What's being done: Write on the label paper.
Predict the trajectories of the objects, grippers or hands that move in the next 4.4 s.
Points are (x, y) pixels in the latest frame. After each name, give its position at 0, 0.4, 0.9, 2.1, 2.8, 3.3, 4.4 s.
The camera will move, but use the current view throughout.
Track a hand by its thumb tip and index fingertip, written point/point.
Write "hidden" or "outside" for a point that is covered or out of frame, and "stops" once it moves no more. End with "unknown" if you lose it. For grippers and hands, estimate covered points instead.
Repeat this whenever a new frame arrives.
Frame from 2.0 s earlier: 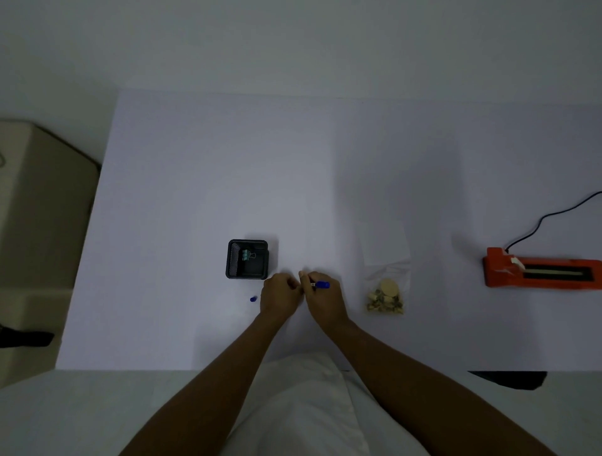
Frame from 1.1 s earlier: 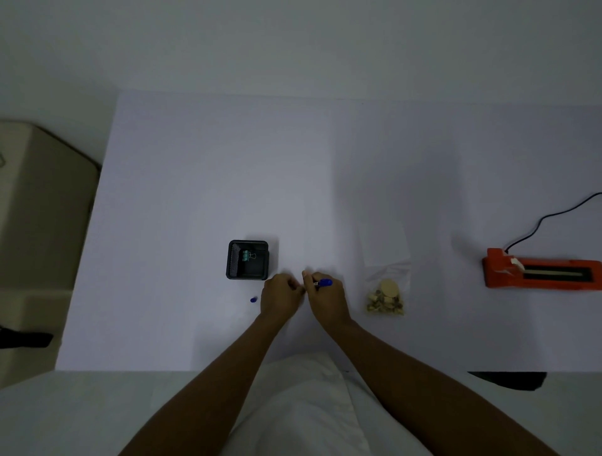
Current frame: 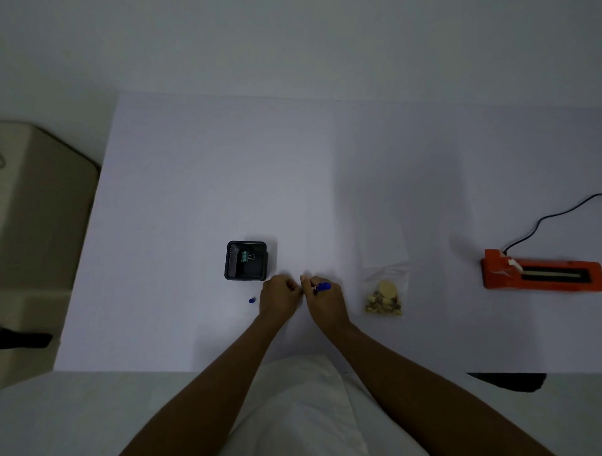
blue marker pen: (319, 288) (317, 287) (318, 286) (316, 288) (320, 289) (324, 289) (304, 305)
left hand: (301, 285)/(298, 294) (299, 284)/(298, 294) (300, 287)/(298, 294) (300, 283)/(298, 294) (300, 287)/(299, 295) (299, 288)/(299, 293) (254, 298)/(250, 299)
right hand: (305, 278)/(310, 299) (304, 278)/(307, 298) (306, 277)/(313, 298) (305, 280)/(309, 300) (309, 280)/(315, 301) (311, 280)/(318, 302) (288, 291)/(289, 304)

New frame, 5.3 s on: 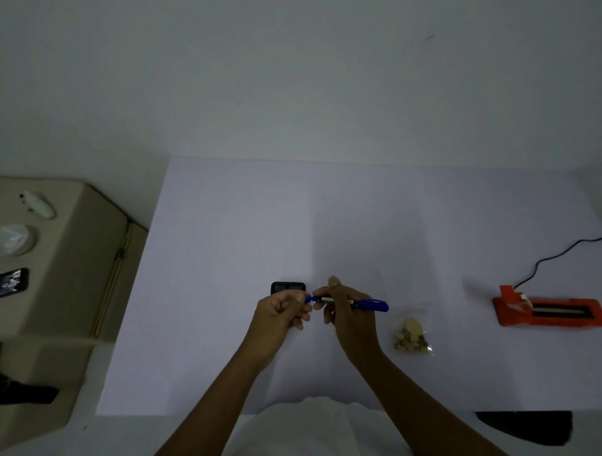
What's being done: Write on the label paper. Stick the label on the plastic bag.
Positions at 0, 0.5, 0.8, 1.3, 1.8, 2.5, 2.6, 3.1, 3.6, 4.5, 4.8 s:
blue marker pen: (348, 303) (337, 295) (323, 289) (273, 297) (282, 300) (280, 220) (281, 219) (277, 212) stops
small blue pen cap: (309, 298) (303, 292) (281, 282) (255, 287) hidden hidden hidden (269, 200) stops
black mesh pen holder: (288, 288) (288, 288) (288, 288) (288, 288) (287, 297) (283, 219) stops
left hand: (301, 297)/(311, 298) (299, 291)/(310, 292) (290, 279)/(300, 288) (263, 286)/(259, 295) (274, 289)/(278, 294) (272, 205)/(270, 219) (273, 205)/(271, 218) (302, 248)/(293, 236) (335, 339)/(335, 328) (330, 335)/(332, 341) (336, 325)/(333, 333)
right hand: (334, 280)/(316, 292) (326, 278)/(323, 301) (312, 274)/(307, 296) (321, 281)/(312, 293) (304, 285)/(289, 292) (295, 204)/(287, 212) (295, 203)/(286, 211) (314, 255)/(308, 262) (355, 339)/(352, 326) (346, 344)/(343, 334) (345, 329)/(342, 333)

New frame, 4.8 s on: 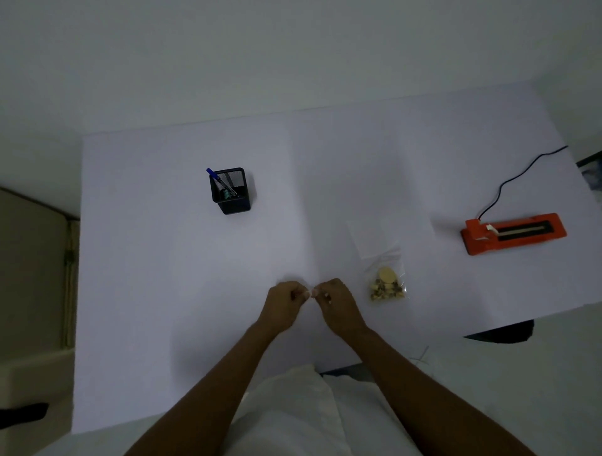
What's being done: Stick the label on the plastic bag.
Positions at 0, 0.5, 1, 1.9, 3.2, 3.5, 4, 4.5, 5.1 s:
small white label: (310, 293) (309, 265) (309, 264) (295, 260) (306, 245) (305, 244) (333, 254) (386, 261) (380, 250)
white label backing paper: hidden hidden (302, 267) (294, 259) stops
left hand: (307, 292)/(306, 300) (296, 264)/(307, 265) (297, 263)/(305, 264) (288, 257)/(296, 256) (264, 254)/(262, 266) (267, 245)/(271, 250) (335, 250)/(334, 251) (381, 261)/(385, 265) (376, 253)/(375, 266)
right hand: (318, 292)/(316, 297) (315, 263)/(313, 268) (312, 263)/(312, 269) (296, 263)/(294, 253) (310, 247)/(306, 251) (310, 249)/(305, 250) (337, 264)/(331, 256) (392, 263)/(389, 264) (384, 252)/(384, 254)

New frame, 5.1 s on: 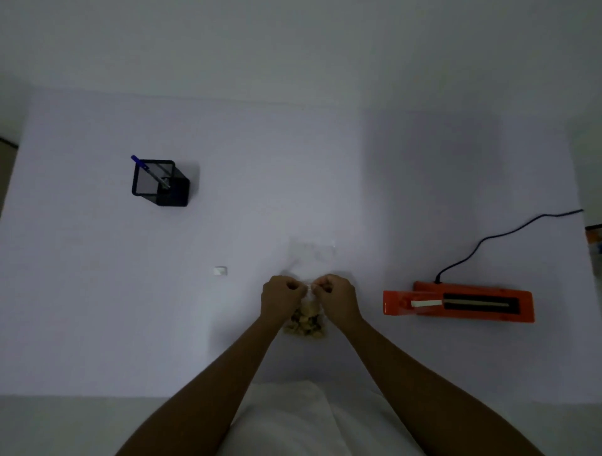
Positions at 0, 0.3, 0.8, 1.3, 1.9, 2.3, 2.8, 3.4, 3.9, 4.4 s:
small white label: (309, 285) (309, 286) (310, 283) (311, 285) (308, 285) (309, 284) (309, 283) (310, 289) (304, 269) (293, 193)
clear plastic bag of dried slices: (309, 291) (309, 291) (309, 291) (309, 291) (309, 291) (309, 291) (309, 291) (308, 297) (303, 279) (292, 202)
left hand: (303, 288)/(297, 302) (306, 286)/(300, 296) (308, 283)/(302, 293) (307, 282)/(294, 283) (300, 283)/(296, 283) (306, 281)/(294, 284) (305, 279)/(294, 284) (289, 289)/(279, 291) (277, 295)/(282, 300) (271, 217)/(274, 226)
right hand: (315, 288)/(315, 289) (314, 287)/(316, 289) (312, 284)/(318, 287) (324, 285)/(328, 288) (315, 283)/(327, 286) (314, 284)/(325, 286) (314, 281)/(327, 286) (335, 297)/(340, 301) (323, 304)/(322, 301) (310, 233)/(317, 219)

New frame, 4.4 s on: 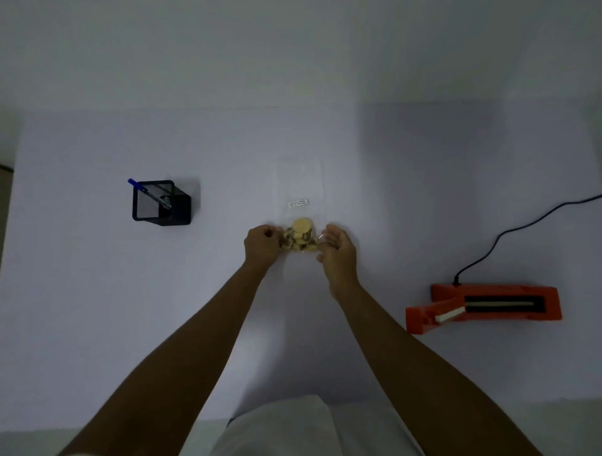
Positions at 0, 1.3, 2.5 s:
orange heat sealer: (490, 305) (490, 305) (464, 201)
left hand: (279, 230)/(282, 239) (452, 348)/(428, 312) (461, 222)/(450, 199)
right hand: (321, 244)/(327, 228) (483, 350)/(485, 339) (526, 228)/(527, 205)

